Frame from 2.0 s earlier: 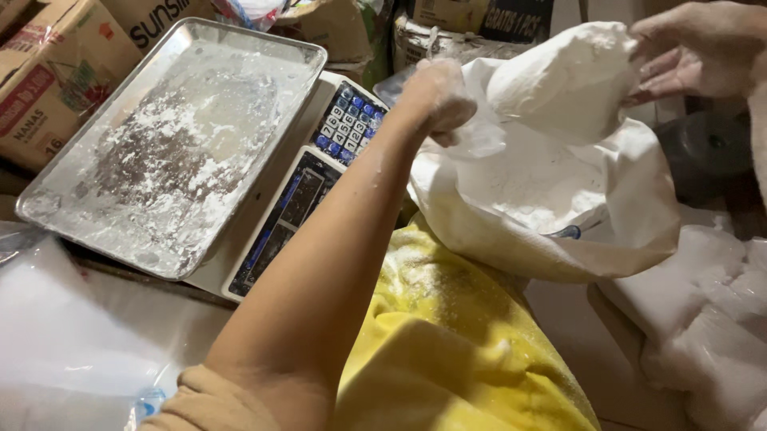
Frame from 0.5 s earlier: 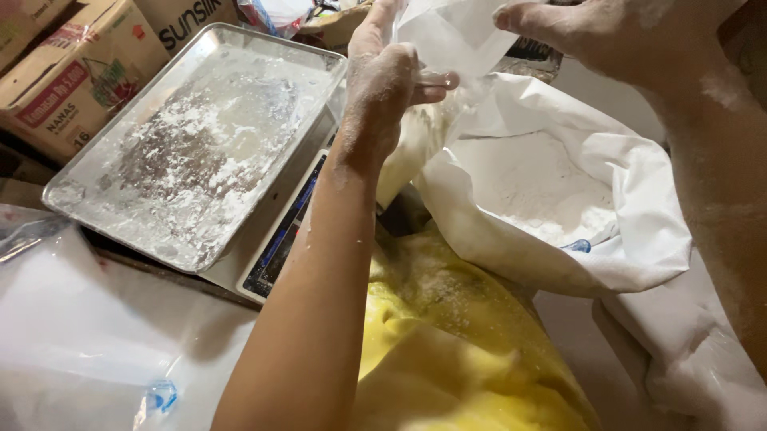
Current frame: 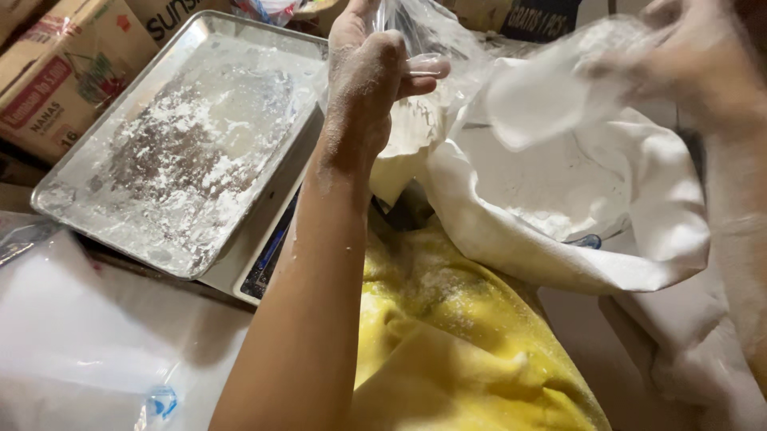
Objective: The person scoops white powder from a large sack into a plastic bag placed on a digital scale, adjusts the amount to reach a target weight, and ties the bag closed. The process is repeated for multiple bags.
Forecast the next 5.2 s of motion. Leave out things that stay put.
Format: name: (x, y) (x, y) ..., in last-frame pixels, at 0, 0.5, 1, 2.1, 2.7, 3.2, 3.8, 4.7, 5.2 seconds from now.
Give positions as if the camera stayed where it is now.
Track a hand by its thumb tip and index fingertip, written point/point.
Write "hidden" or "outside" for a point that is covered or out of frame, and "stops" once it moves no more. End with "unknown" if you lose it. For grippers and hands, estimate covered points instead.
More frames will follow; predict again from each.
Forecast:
clear plastic bag of white powder: (417, 120) (418, 125) (421, 124) (410, 139) (422, 135) (434, 156) (427, 140) (450, 110) (436, 110)
translucent plastic scoop container: (563, 81) (530, 145) (528, 155) (501, 193) (556, 156) (556, 50) (481, 19) (512, 109) (520, 132)
left hand: (391, 56)/outside (396, 59)/(404, 8) (398, 48)/(413, 19) (386, 72)/(394, 18) (403, 75)/outside (441, 81)/(451, 26) (423, 62)/outside (443, 21)/outside outside/(451, 6)
right hand: (570, 92)/(626, 40) (518, 167)/(508, 127) (517, 188)/(522, 135) (509, 180)/(510, 186) (604, 135)/(608, 137) outside (483, 55)/outside unknown

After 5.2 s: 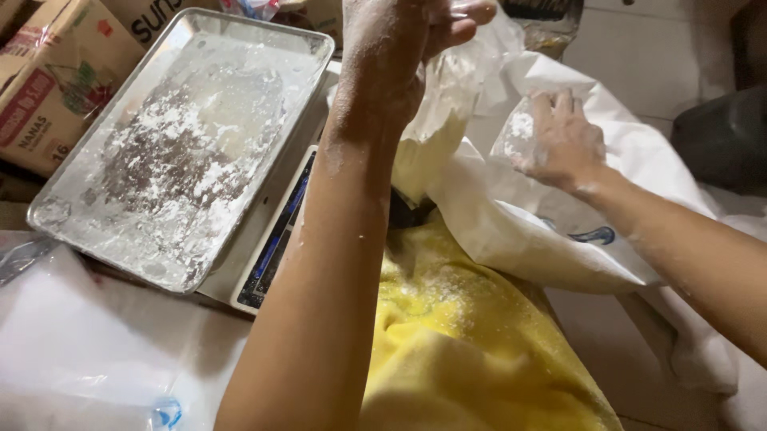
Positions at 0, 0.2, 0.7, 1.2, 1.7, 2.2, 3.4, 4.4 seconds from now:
clear plastic bag of white powder: (441, 108) (441, 105) (442, 92) (454, 87) (441, 98) (447, 127) (460, 135) (422, 136)
translucent plastic scoop container: (533, 120) (535, 113) (539, 132) (527, 166) (524, 192) (537, 192) (600, 11) hidden
left hand: outside outside outside outside (427, 2)/outside (435, 43)/outside (490, 23)/outside (384, 20)/outside
right hand: (519, 163)/(539, 96) (527, 148)/(515, 106) (531, 159)/(528, 116) (511, 184)/(537, 140) (516, 183)/(532, 178) (558, 178)/(564, 181) outside unknown

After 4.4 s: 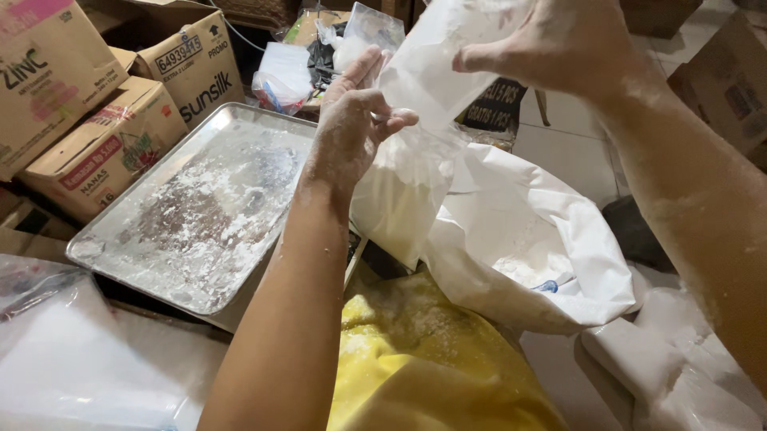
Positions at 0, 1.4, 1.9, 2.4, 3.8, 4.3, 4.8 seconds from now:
clear plastic bag of white powder: (401, 186) (309, 83) (196, 93) (208, 136) (192, 131) stops
blue plastic spoon: (545, 286) (545, 286) (545, 286) (545, 286) (545, 286) (514, 273) (501, 265)
left hand: (382, 109)/(374, 48) outside outside (66, 52)/(55, 5) (444, 177)/(412, 171) (454, 223)/(429, 198) (433, 226)/(438, 202)

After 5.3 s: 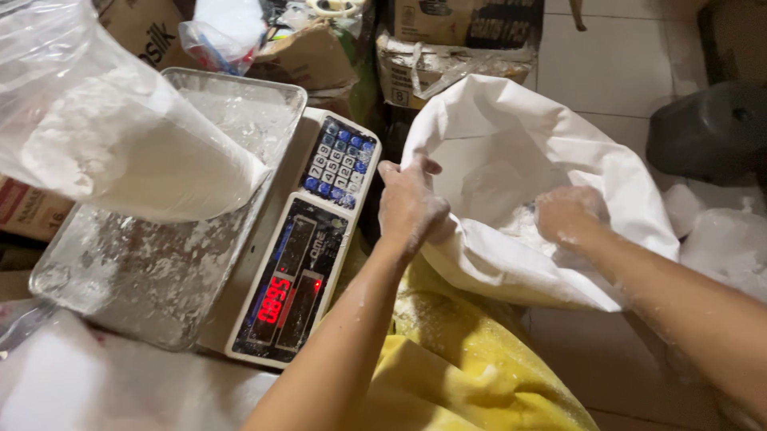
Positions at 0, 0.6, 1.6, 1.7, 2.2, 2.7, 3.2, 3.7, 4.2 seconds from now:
blue plastic spoon: (531, 210) (500, 212) (533, 166) (527, 149) (190, 15) outside outside outside outside
left hand: (434, 205)/(434, 169) (426, 197)/(417, 170) (430, 174)/(420, 142) (418, 162)/(403, 127) (262, 109)/(295, 90) (151, 109)/(186, 74) (167, 110)/(188, 84) (205, 96)/(235, 71) (250, 111)/(273, 83)
right hand: (551, 220)/(556, 216) (526, 210)/(529, 213) (595, 146)/(590, 158) (603, 120)/(595, 132) outside outside (49, 7)/outside outside outside

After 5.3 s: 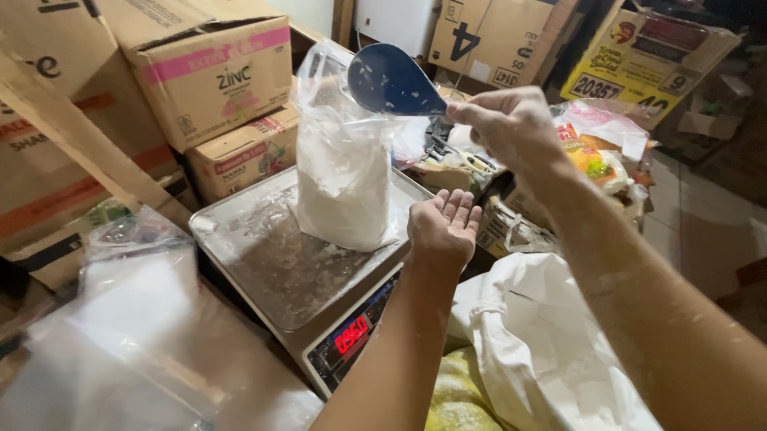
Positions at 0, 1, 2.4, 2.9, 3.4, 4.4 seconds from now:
blue plastic spoon: (398, 84) (535, 164) (541, 396) (555, 362) (585, 340) (528, 174)
left hand: (433, 201)/(445, 190) (524, 271)/(539, 261) (514, 296)/(521, 290) (517, 295)/(527, 289) (518, 289)/(520, 288) (462, 245)/(480, 238)
right hand: (453, 107)/(449, 116) (572, 214)/(558, 226) (558, 401)/(559, 406) (583, 385)/(573, 396) (625, 373)/(610, 384) (588, 195)/(585, 221)

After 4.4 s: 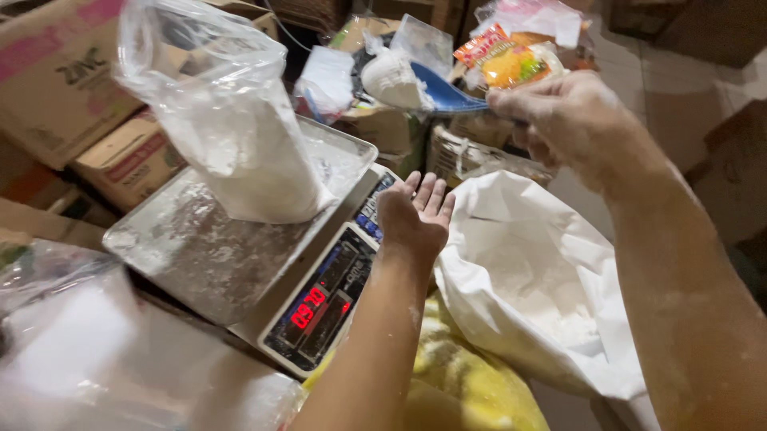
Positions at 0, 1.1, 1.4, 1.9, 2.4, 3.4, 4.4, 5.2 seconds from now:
blue plastic spoon: (429, 91) (200, 37) (215, 22) (219, 18) (219, 11) (423, 73) (550, 264) (507, 240)
left hand: (398, 185)/(418, 172) (354, 163)/(373, 147) (367, 173)/(385, 155) (364, 174)/(382, 156) (368, 176)/(386, 159) (437, 197)/(455, 184) (460, 226)/(476, 218) (456, 228)/(470, 220)
right hand: (494, 99)/(499, 128) (263, 40)/(268, 28) (277, 29)/(286, 16) (280, 15)/(297, 9) (287, 41)/(292, 28) (479, 106)/(476, 124) (592, 273)/(589, 276) (520, 243)/(518, 253)

